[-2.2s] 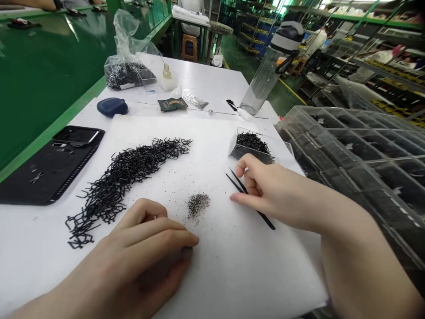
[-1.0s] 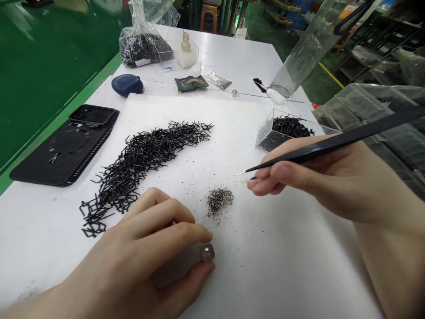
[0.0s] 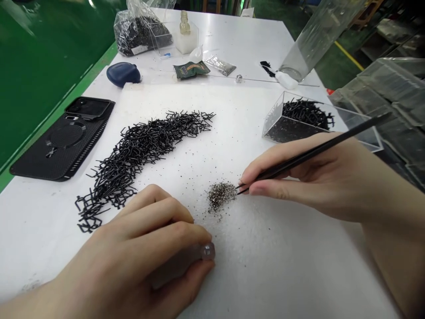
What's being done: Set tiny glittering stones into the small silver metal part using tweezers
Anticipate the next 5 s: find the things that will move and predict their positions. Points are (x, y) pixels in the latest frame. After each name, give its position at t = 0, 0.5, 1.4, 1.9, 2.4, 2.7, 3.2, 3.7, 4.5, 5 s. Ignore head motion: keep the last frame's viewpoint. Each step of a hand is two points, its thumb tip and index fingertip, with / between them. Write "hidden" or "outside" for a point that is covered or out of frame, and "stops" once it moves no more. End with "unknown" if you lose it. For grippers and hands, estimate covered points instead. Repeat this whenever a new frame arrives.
black tweezers: (315, 152) (305, 163) (303, 170) (279, 194) (279, 191) (278, 193) (279, 190) (279, 190) (306, 172) (297, 156)
small silver metal part: (208, 252) (208, 252) (209, 240) (209, 242) (210, 241) (210, 241) (209, 242) (209, 241) (210, 242) (207, 239)
left hand: (196, 243)/(217, 247) (199, 244)/(218, 249) (202, 236)/(214, 242) (204, 239)/(208, 244) (205, 237)/(205, 246) (206, 240)/(205, 246) (203, 238)/(204, 248) (205, 238)/(205, 247) (199, 237)/(210, 246) (201, 243)/(215, 234)
right hand: (237, 190)/(243, 192) (237, 194)/(238, 190) (226, 224)/(229, 223) (218, 251)/(217, 257) (217, 237)/(218, 246) (199, 276)/(202, 231) (218, 245)/(221, 248) (215, 238)/(220, 245) (226, 225)/(233, 221) (231, 206)/(235, 200)

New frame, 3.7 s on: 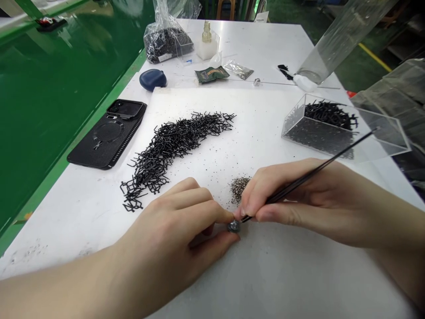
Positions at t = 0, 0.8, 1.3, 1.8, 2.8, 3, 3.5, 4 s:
black tweezers: (307, 177) (334, 159) (323, 149) (324, 151) (313, 175) stops
left hand: (229, 222)/(229, 231) (224, 221)/(235, 230) (226, 227)/(239, 219) (224, 221)/(234, 225) (230, 222)/(228, 231) stops
right hand: (245, 218)/(249, 225) (257, 205)/(262, 204) (257, 193)/(260, 189) (261, 197)/(261, 190) (246, 226)/(245, 228) (245, 221)/(246, 225) (243, 226)/(246, 227) (245, 225)/(250, 230)

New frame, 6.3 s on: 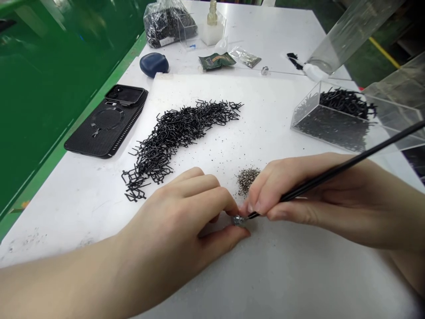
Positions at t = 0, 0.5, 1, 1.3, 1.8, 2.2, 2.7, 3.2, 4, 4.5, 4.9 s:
black tweezers: (335, 171) (336, 172) (334, 176) (315, 185) stops
small silver metal part: (239, 220) (239, 220) (238, 218) (237, 215) (238, 220) (239, 219) (239, 219) (240, 224) (229, 179) (234, 176) (234, 177)
thin black plastic piece: hidden hidden hidden hidden hidden hidden hidden (250, 102) (255, 166) (259, 180) (255, 178)
left hand: (237, 214)/(233, 222) (238, 215)/(233, 219) (231, 212)/(232, 219) (231, 216)/(237, 212) (229, 223)/(236, 229) (231, 225)/(234, 230) (234, 224)/(236, 227) (234, 227)/(243, 229) (250, 198)/(247, 163) (256, 193)/(245, 168) (254, 192)/(246, 166)
right hand: (257, 218)/(259, 222) (260, 221)/(263, 226) (314, 150)/(299, 161) (336, 159)/(310, 171) (221, 131)/(212, 139) (212, 128)/(210, 138) (206, 125)/(210, 131) (239, 111)/(246, 96) unknown

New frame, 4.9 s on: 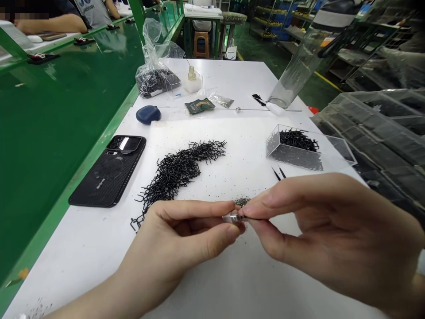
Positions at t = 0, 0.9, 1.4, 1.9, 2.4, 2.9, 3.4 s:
small silver metal part: (232, 217) (232, 219) (233, 220) (234, 229) (233, 229) (235, 228) (234, 225)
thin black plastic piece: (247, 218) (247, 219) (251, 221) (256, 230) (254, 230) (256, 226) (255, 223)
left hand: (249, 228)/(240, 208) (252, 237)/(239, 205) (255, 236)/(238, 210) (260, 239)/(235, 227) (262, 242)/(234, 225) (262, 246)/(234, 220) (261, 240)/(237, 216)
right hand: (254, 210)/(265, 214) (253, 214)/(264, 215) (254, 218)/(266, 220) (258, 225)/(275, 240) (254, 224)/(274, 240) (250, 222)/(270, 228) (248, 222)/(270, 224)

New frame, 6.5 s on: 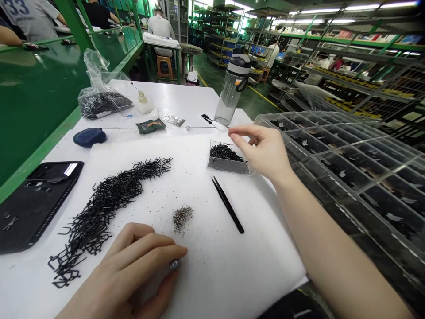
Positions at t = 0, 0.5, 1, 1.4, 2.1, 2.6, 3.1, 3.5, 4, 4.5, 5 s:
black tweezers: (228, 206) (231, 206) (227, 199) (224, 191) (220, 191) (220, 191) (217, 186) (215, 206) stops
small silver metal part: hidden (175, 269) (177, 270) (179, 269) (179, 268) (179, 268) (180, 260) stops
right hand: (231, 136)/(226, 133) (222, 202)/(218, 192) unknown

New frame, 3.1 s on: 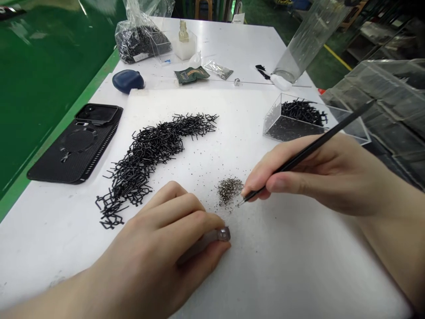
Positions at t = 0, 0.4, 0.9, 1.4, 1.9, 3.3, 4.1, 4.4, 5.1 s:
black tweezers: (307, 152) (289, 181) (290, 181) (290, 181) (289, 178) (290, 179) (298, 163) (299, 150) (299, 153)
left hand: (215, 229)/(227, 238) (219, 226)/(217, 244) (220, 227)/(219, 241) (219, 229)/(217, 239) (219, 229)/(218, 239) (219, 229)/(217, 241) (214, 229)/(223, 238) (211, 234)/(222, 245) (214, 229)/(225, 232)
right hand: (249, 195)/(250, 197) (240, 232)/(235, 236) (240, 231)/(234, 235) (240, 229)/(233, 234) (237, 227)/(234, 233) (241, 233)/(236, 236) (243, 209)/(241, 209) (246, 189)/(243, 187) (246, 192)/(243, 190)

